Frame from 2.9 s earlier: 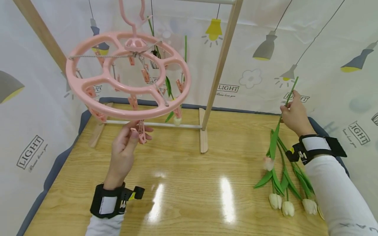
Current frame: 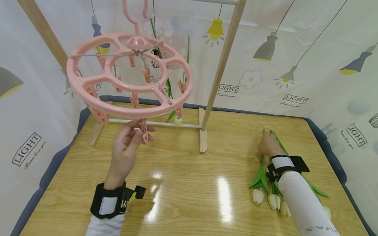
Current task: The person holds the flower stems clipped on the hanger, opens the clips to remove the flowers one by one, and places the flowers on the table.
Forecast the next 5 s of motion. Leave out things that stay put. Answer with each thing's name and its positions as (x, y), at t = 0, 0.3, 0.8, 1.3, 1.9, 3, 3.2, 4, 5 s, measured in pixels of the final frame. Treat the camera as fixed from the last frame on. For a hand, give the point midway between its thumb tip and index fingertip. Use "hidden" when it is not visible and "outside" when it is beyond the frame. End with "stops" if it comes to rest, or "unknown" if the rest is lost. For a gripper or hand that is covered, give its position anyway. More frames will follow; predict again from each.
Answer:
white tulip: (184, 85) (184, 85) (184, 85) (184, 85) (184, 85) (189, 104) (189, 103) (186, 109) (177, 118)
left hand: (147, 123) (146, 124) (141, 125) (141, 126) (143, 127) (145, 123) (151, 124) (160, 124) (163, 122)
right hand: (259, 136) (245, 128) (214, 127) (193, 110) (188, 96) (185, 102) (185, 105) (178, 115) (166, 128)

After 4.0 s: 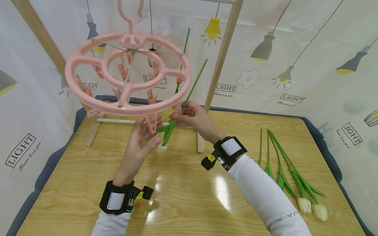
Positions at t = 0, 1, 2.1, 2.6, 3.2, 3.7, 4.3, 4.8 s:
white tulip: (183, 109) (173, 118) (161, 121) (164, 123) (167, 122) (167, 123) (163, 124) (164, 125)
left hand: (158, 124) (161, 122) (160, 120) (162, 119) (164, 118) (164, 118) (159, 120) (158, 120)
right hand: (176, 114) (163, 128) (172, 130) (190, 104) (192, 100) (188, 105) (183, 105) (180, 106)

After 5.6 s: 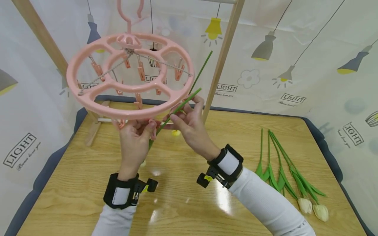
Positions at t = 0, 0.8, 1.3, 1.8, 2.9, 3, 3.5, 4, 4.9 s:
white tulip: (162, 126) (188, 121) (209, 118) (232, 115) (254, 117) (255, 117) (261, 124) (267, 132) (263, 151)
left hand: (157, 119) (154, 121) (151, 120) stops
right hand: (178, 105) (202, 97) (224, 89) (247, 84) (262, 82) (261, 83) (267, 90) (271, 102) (266, 122)

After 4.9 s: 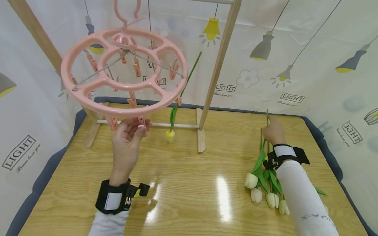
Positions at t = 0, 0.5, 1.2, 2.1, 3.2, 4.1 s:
white tulip: (262, 151) (258, 159) (256, 162) stops
yellow tulip: (181, 94) (181, 94) (181, 94) (181, 94) (186, 97) (177, 115)
left hand: (148, 121) (148, 121) (148, 122) (147, 122) (140, 121) (147, 119)
right hand: (265, 122) (259, 131) (256, 135) (250, 133) (184, 101) (177, 112)

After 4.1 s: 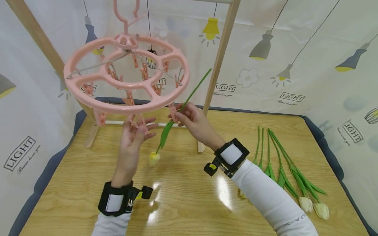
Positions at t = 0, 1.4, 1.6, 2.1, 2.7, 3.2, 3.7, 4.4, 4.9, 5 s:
yellow tulip: (177, 114) (168, 125) (168, 125) (162, 125) stops
left hand: (146, 118) (166, 123) (164, 120) (162, 115) (158, 116) (158, 116) (160, 120) (160, 115) stops
right hand: (176, 112) (168, 121) (167, 122) (165, 126) (182, 109) (182, 110) (185, 108) (185, 103) stops

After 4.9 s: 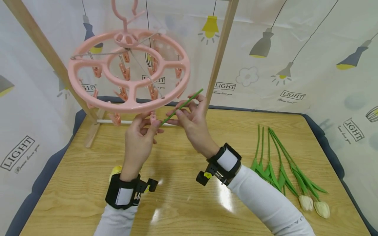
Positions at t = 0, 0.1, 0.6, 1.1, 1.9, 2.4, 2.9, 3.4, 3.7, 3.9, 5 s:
yellow tulip: (159, 127) (159, 127) (159, 127) (159, 127) (164, 128) (168, 126) (178, 124) (200, 121) (219, 112) (227, 109) (280, 101)
left hand: (160, 115) (159, 115) (159, 117) (157, 119) (151, 119) (151, 118) stops
right hand: (183, 103) (183, 103) (179, 107) (178, 107) (183, 105) (186, 103) (195, 100) (217, 96) (236, 89) (244, 86) (285, 75)

